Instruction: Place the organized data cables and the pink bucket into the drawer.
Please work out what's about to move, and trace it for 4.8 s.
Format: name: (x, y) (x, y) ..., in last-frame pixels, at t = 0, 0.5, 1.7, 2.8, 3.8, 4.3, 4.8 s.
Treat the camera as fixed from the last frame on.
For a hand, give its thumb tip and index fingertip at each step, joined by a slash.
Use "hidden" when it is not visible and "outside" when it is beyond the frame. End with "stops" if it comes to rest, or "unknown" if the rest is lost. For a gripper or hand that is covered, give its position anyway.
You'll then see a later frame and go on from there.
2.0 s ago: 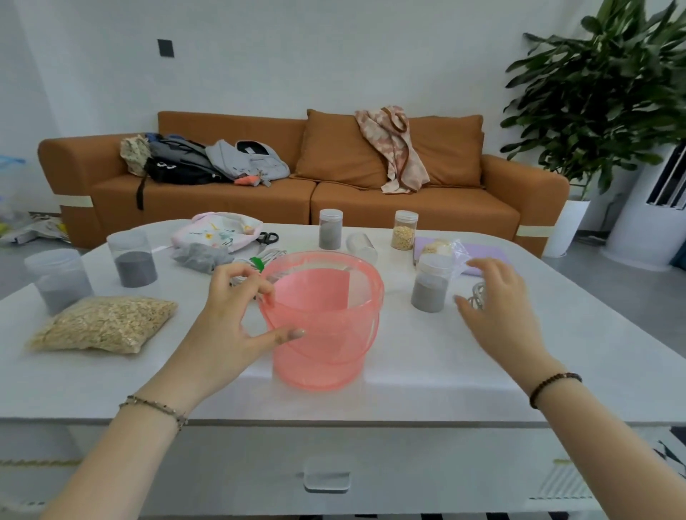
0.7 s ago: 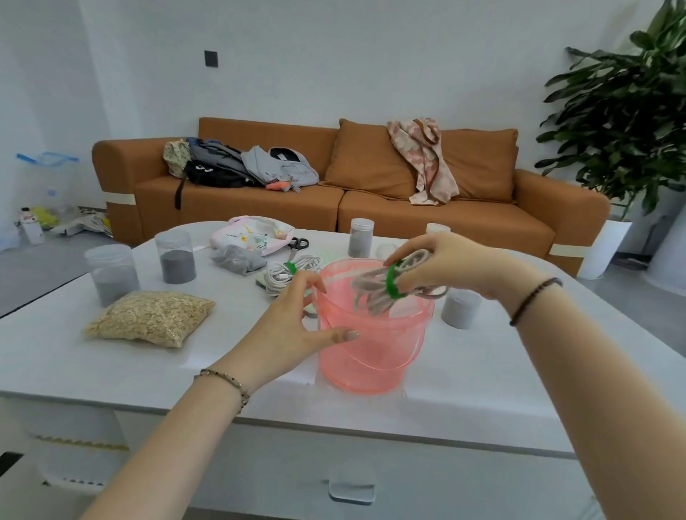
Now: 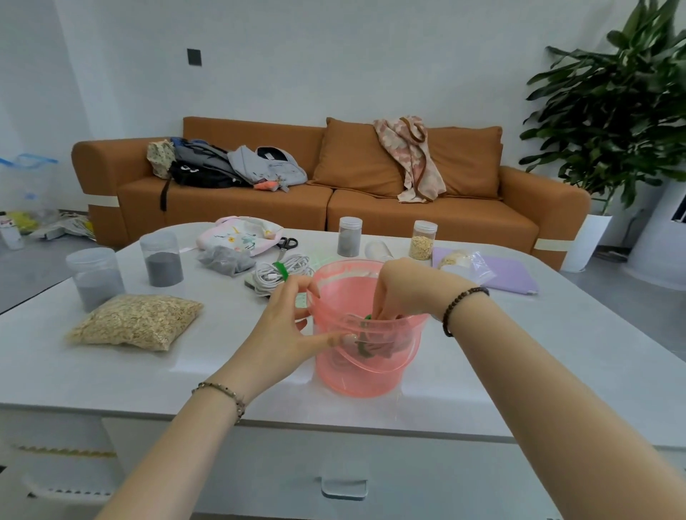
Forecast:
pink plastic bucket: (364, 329) (370, 323) (375, 314) (382, 319) (384, 319) (385, 321) (375, 318)
coiled white cable with green tie: (279, 274) (279, 274) (286, 276) (367, 300) (371, 315) (373, 316) (367, 310)
left hand: (354, 338)/(325, 295) (359, 336)/(331, 289) (280, 289)/(277, 277) (372, 285)/(387, 282) (382, 299)/(374, 314) (401, 288)/(396, 306) (340, 274)/(329, 271)
right hand: (373, 319)/(376, 313) (394, 271)/(387, 273) (378, 355)/(415, 284) (378, 352)/(411, 290) (381, 351)/(412, 291) (378, 352)/(414, 292) (403, 317)/(408, 289)

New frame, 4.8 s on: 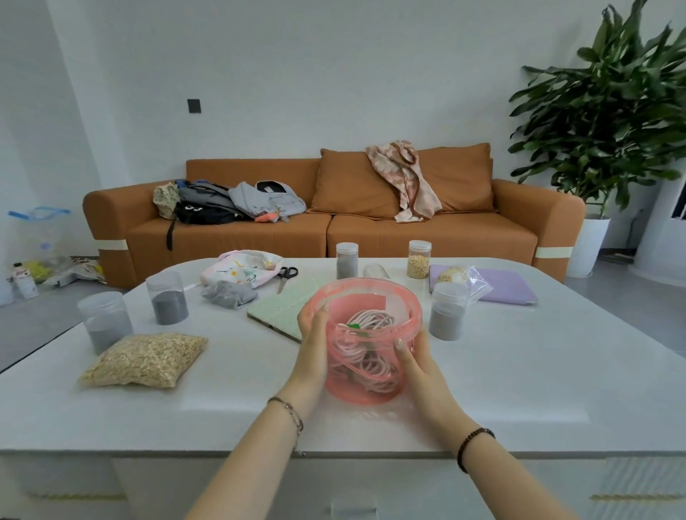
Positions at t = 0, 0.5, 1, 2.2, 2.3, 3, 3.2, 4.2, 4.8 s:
pink plastic bucket: (364, 341) (369, 359) (371, 388) (364, 403) (364, 403) (364, 403) (364, 403) (432, 465) outside
coiled white cable with green tie: (364, 370) (369, 377) (364, 395) (364, 395) (364, 395) (364, 395) (364, 395) (418, 504) hidden
coiled white cable with green tie: (361, 333) (368, 346) (366, 362) (366, 362) (366, 362) (366, 362) (366, 362) (432, 443) outside
white drawer: (353, 499) (353, 499) (356, 510) outside outside outside outside stops
left hand: (333, 300)/(324, 297) (340, 342)/(337, 324) (341, 375)/(329, 356) outside outside outside outside (409, 431)/(406, 418) outside
right hand: (394, 338)/(399, 309) (400, 352)/(404, 322) outside outside outside outside outside (458, 429)/(464, 400) outside

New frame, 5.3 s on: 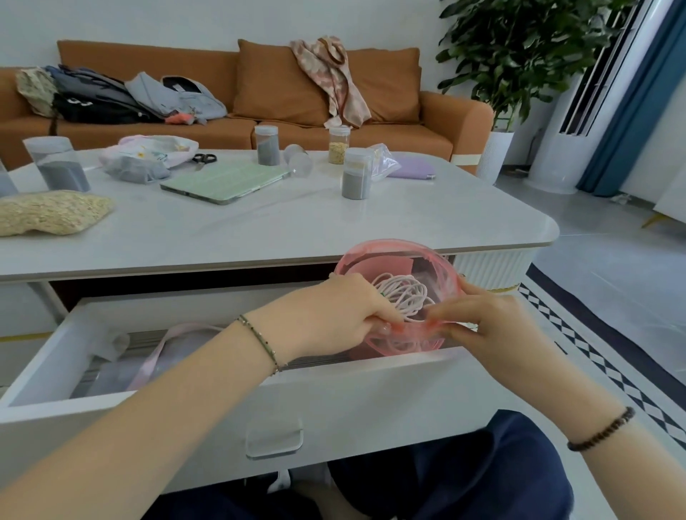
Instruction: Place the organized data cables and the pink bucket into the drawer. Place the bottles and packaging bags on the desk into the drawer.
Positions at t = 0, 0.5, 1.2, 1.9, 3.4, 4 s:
coiled white cable with green tie: (401, 297) (403, 310) (406, 309) (384, 287) stops
empty clear plastic jar: (298, 160) (298, 160) (298, 160) (298, 160) (296, 158) (294, 182)
clear jar of gray powder: (357, 174) (357, 174) (357, 174) (357, 174) (349, 171) (343, 190)
left hand: (377, 318)/(404, 326) (375, 324)/(406, 332) (394, 314)/(396, 322) (317, 224)/(314, 205) (301, 174)/(298, 155) (295, 182)/(292, 192)
right hand: (433, 335)/(425, 330) (438, 337)/(425, 339) (430, 326)/(421, 326) (346, 218)/(354, 185) (331, 169)/(347, 157) (324, 191)/(339, 181)

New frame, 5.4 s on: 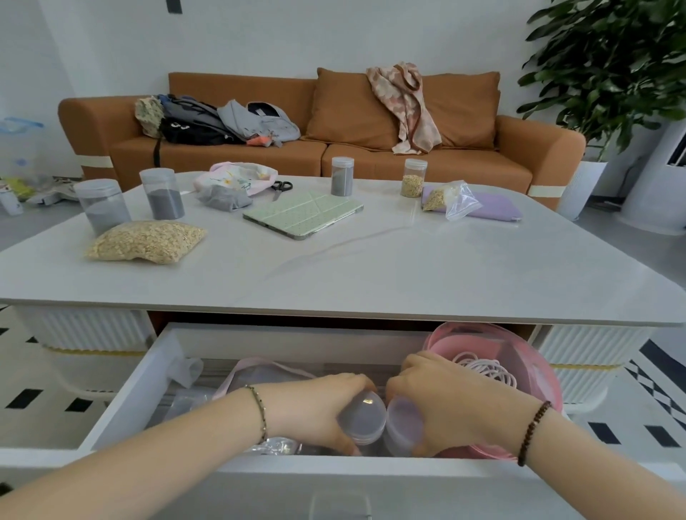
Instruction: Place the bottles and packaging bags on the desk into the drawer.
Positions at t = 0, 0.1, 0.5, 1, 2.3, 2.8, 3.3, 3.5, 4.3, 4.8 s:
empty clear plastic jar: (362, 418) (362, 419) (362, 427) (363, 432) stops
clear jar of gray powder: (405, 426) (405, 427) (405, 427) (418, 434) stops
clear jar of gray powder: (104, 205) (104, 205) (104, 205) (104, 205) (111, 205) (100, 193) (188, 211) (255, 274) (359, 372) (359, 381)
clear jar of dark gray powder: (162, 194) (162, 194) (162, 194) (162, 194) (161, 192) (177, 188) (253, 196) (311, 275) (396, 375) (396, 380)
left hand: (363, 449)/(377, 389) (368, 449)/(377, 390) (368, 409)/(355, 409) (375, 399)/(367, 387) (129, 199)/(106, 173) (116, 180)/(97, 158) (211, 200)/(208, 159) (275, 278)/(279, 220) (368, 394)/(376, 341) (365, 382)/(375, 352)
right hand: (402, 437)/(394, 396) (401, 440)/(392, 396) (397, 444)/(389, 405) (378, 437)/(375, 401) (144, 189)/(164, 159) (153, 180)/(178, 161) (217, 194)/(248, 156) (286, 284)/(305, 232) (400, 391)/(390, 352) (403, 394)/(381, 359)

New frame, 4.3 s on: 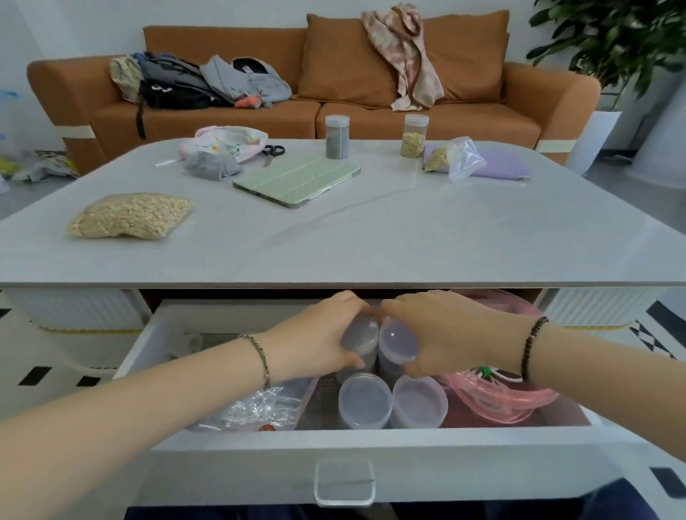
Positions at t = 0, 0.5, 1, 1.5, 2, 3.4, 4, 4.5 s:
empty clear plastic jar: (364, 403) (364, 403) (364, 403) (365, 402) (365, 379) (368, 359) hidden hidden
clear jar of gray powder: (418, 404) (418, 404) (418, 404) (413, 400) (408, 383) (410, 357) hidden hidden
clear jar of gray powder: (359, 343) (360, 350) (364, 351) (365, 354) (367, 330) (370, 304) stops
clear jar of dark gray powder: (398, 345) (397, 349) (402, 352) (396, 357) (398, 330) (408, 300) stops
left hand: (368, 365)/(376, 311) (366, 353)/(375, 322) (389, 376)/(380, 332) (364, 429)/(379, 324) (366, 385)/(376, 308) (374, 341)/(367, 313) (346, 157)/(350, 136) (346, 137)/(342, 117)
right hand: (402, 361)/(391, 323) (405, 364)/(382, 329) (413, 370)/(383, 336) (412, 421)/(377, 322) (394, 383)/(385, 317) (386, 340)/(409, 328) (389, 143)/(396, 125) (394, 131)/(407, 112)

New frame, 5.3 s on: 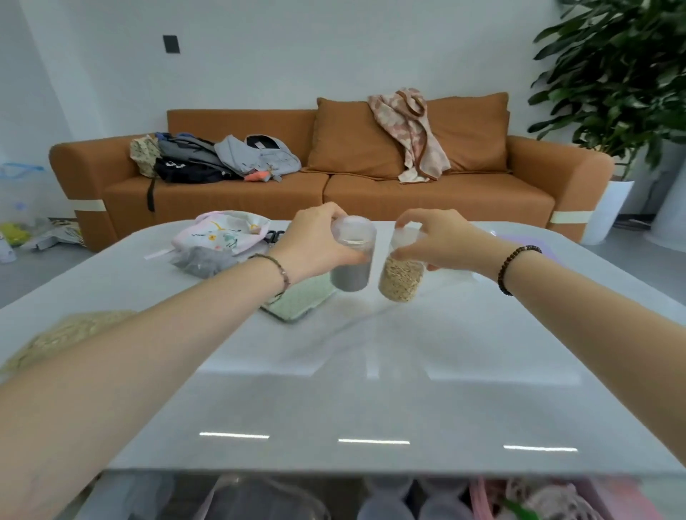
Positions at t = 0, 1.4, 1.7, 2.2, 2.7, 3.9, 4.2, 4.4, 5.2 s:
clear jar of gray powder: (352, 254) outside outside outside stops
clear jar of oats: (403, 266) outside outside stops
small clear bag of oats: (472, 250) (472, 250) (472, 250) (472, 250) (472, 250) (445, 252) (380, 264) (358, 265) (321, 321)
left hand: (372, 255)/(351, 224) outside outside outside (382, 377)/(382, 340) (395, 285)/(398, 267) (407, 290)/(369, 260) (370, 300)/(365, 273) (294, 291)/(315, 292)
right hand: (393, 255)/(394, 233) outside outside outside (429, 373)/(429, 342) (468, 248)/(467, 253) (395, 228)/(399, 231) (376, 207)/(383, 211) (347, 309)/(352, 318)

